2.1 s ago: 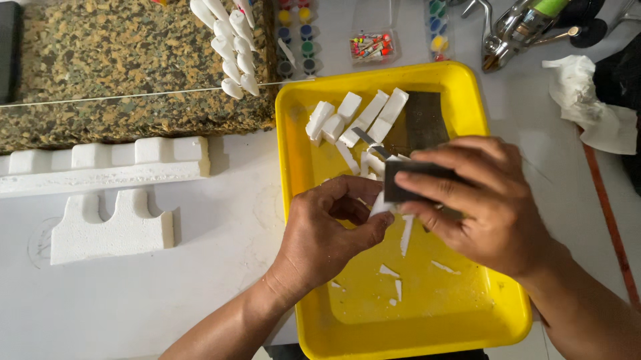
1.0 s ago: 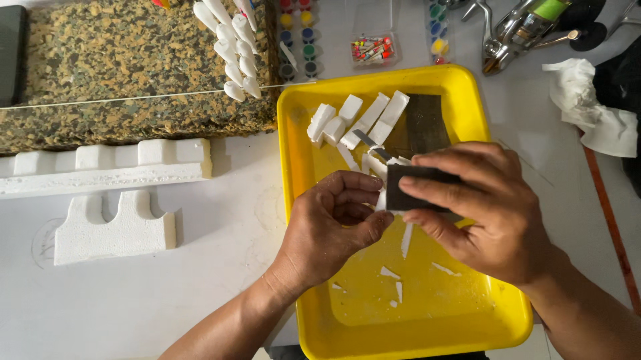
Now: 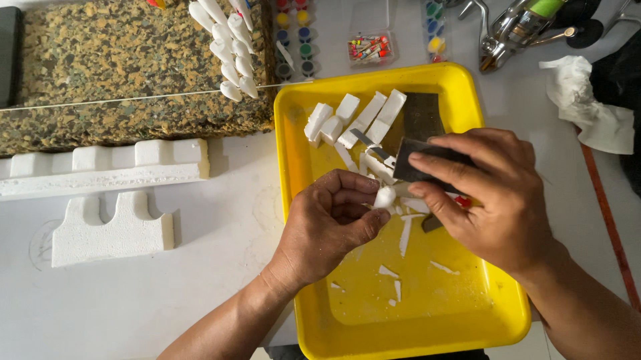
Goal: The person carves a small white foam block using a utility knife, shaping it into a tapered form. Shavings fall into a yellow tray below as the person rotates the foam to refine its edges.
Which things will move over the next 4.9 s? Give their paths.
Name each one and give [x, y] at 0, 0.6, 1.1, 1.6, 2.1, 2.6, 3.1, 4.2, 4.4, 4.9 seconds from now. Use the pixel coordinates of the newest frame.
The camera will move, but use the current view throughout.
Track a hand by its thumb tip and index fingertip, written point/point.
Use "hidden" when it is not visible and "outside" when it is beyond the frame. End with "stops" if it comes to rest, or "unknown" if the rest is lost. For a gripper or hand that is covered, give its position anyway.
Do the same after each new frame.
small tapered white foam piece on a thin stick: [385, 199] [385, 198] [384, 197] [376, 201] [383, 198] [383, 198] [378, 203] [382, 203] [382, 203] [378, 218]
dark folded piece of sandpaper: [433, 165] [435, 165] [427, 175] [414, 191] [428, 175] [428, 170] [415, 191] [430, 172] [427, 171] [414, 193]
left hand: [385, 216]/[372, 193] [384, 212]/[375, 186] [381, 209]/[372, 181] [378, 208]/[371, 179] [380, 210]/[370, 177] [381, 212]/[371, 175] [382, 215]/[371, 177] [377, 205]/[373, 181] stops
right hand: [414, 184]/[418, 157] [417, 186]/[420, 157] [407, 196]/[408, 167] [399, 207]/[390, 184] [409, 195]/[410, 166] [410, 193]/[415, 163] [402, 207]/[396, 183] [411, 193]/[413, 165] [407, 189]/[406, 163] [398, 211]/[389, 188]

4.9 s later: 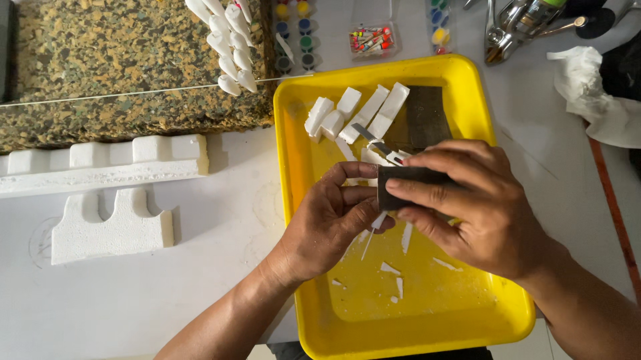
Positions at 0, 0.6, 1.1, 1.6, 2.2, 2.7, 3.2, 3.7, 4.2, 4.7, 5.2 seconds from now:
small tapered white foam piece on a thin stick: [380, 215] [377, 197] [385, 194] [384, 198] [384, 200] [382, 200] [385, 196] [378, 198] stops
dark folded piece of sandpaper: [417, 190] [419, 188] [435, 165] [427, 174] [423, 184] [425, 184] [443, 159] [418, 189] [438, 164] [428, 174] [425, 181]
left hand: [376, 200]/[376, 179] [384, 210]/[383, 186] [387, 212]/[381, 184] [388, 213]/[378, 189] [390, 217]/[377, 191] [392, 220]/[375, 193] [390, 214]/[380, 190] [385, 207]/[387, 184] [381, 204]/[386, 180] [378, 202]/[386, 182] [378, 201]/[390, 183]
right hand: [400, 208]/[391, 184] [402, 204]/[395, 180] [416, 185]/[418, 156] [407, 191]/[405, 166] [401, 201]/[402, 172] [409, 203]/[406, 174] [424, 177]/[428, 146] [402, 205]/[395, 182] [418, 182]/[422, 153] [407, 193]/[405, 166] [408, 202]/[406, 173]

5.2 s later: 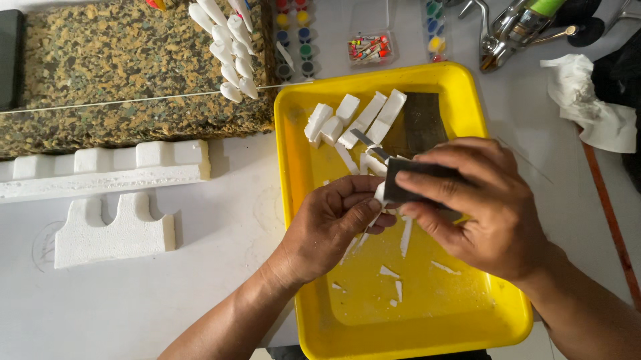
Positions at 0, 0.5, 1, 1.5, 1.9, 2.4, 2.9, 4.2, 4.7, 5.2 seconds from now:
small tapered white foam piece on a thin stick: [380, 197] [381, 200] [378, 200] [377, 200] [379, 198] [383, 197] [386, 196] [391, 213] [409, 219] [407, 217]
dark folded piece of sandpaper: [423, 184] [434, 164] [423, 181] [423, 183] [428, 175] [428, 183] [438, 164] [449, 181] [464, 214] [451, 198]
left hand: [377, 204]/[389, 187] [375, 201]/[391, 187] [373, 200]/[392, 187] [370, 199]/[393, 187] [373, 198]/[394, 186] [379, 207]/[390, 188] [382, 209]/[389, 190] [398, 228]/[383, 206] [394, 228]/[398, 204] [397, 237]/[409, 199]
right hand: [407, 205]/[404, 176] [415, 181]/[417, 154] [406, 197]/[401, 172] [404, 203]/[403, 174] [411, 190]/[405, 165] [410, 205]/[410, 176] [419, 182]/[423, 153] [422, 226]/[416, 149] [425, 229]/[422, 185] [423, 223]/[418, 172]

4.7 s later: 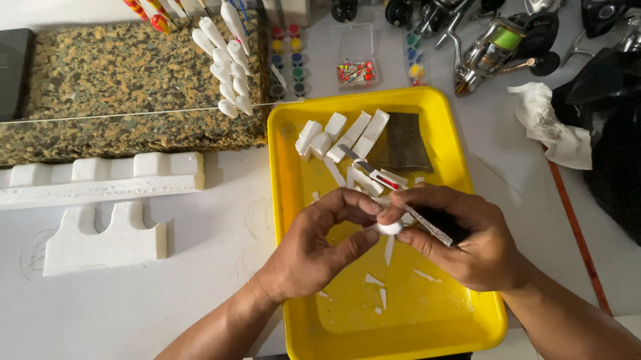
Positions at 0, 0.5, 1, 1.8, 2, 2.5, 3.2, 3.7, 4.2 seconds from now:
small tapered white foam piece on a thin stick: [389, 227] [387, 226] [370, 213] [367, 202] stops
dark folded piece of sandpaper: [437, 223] [426, 209] [422, 193] [418, 193] [404, 198] [423, 174] [408, 192] [425, 171] [423, 172]
left hand: [374, 235]/[379, 214] [378, 245]/[389, 210] [367, 232]/[369, 204] [363, 218]/[369, 191] stops
right hand: [403, 237]/[400, 197] [402, 232]/[396, 185] [417, 215]/[415, 164] [399, 218]/[395, 191] [390, 216]/[381, 194] [406, 191]/[408, 165] [394, 211]/[392, 187] [409, 185]/[412, 161] [404, 187]/[409, 160]

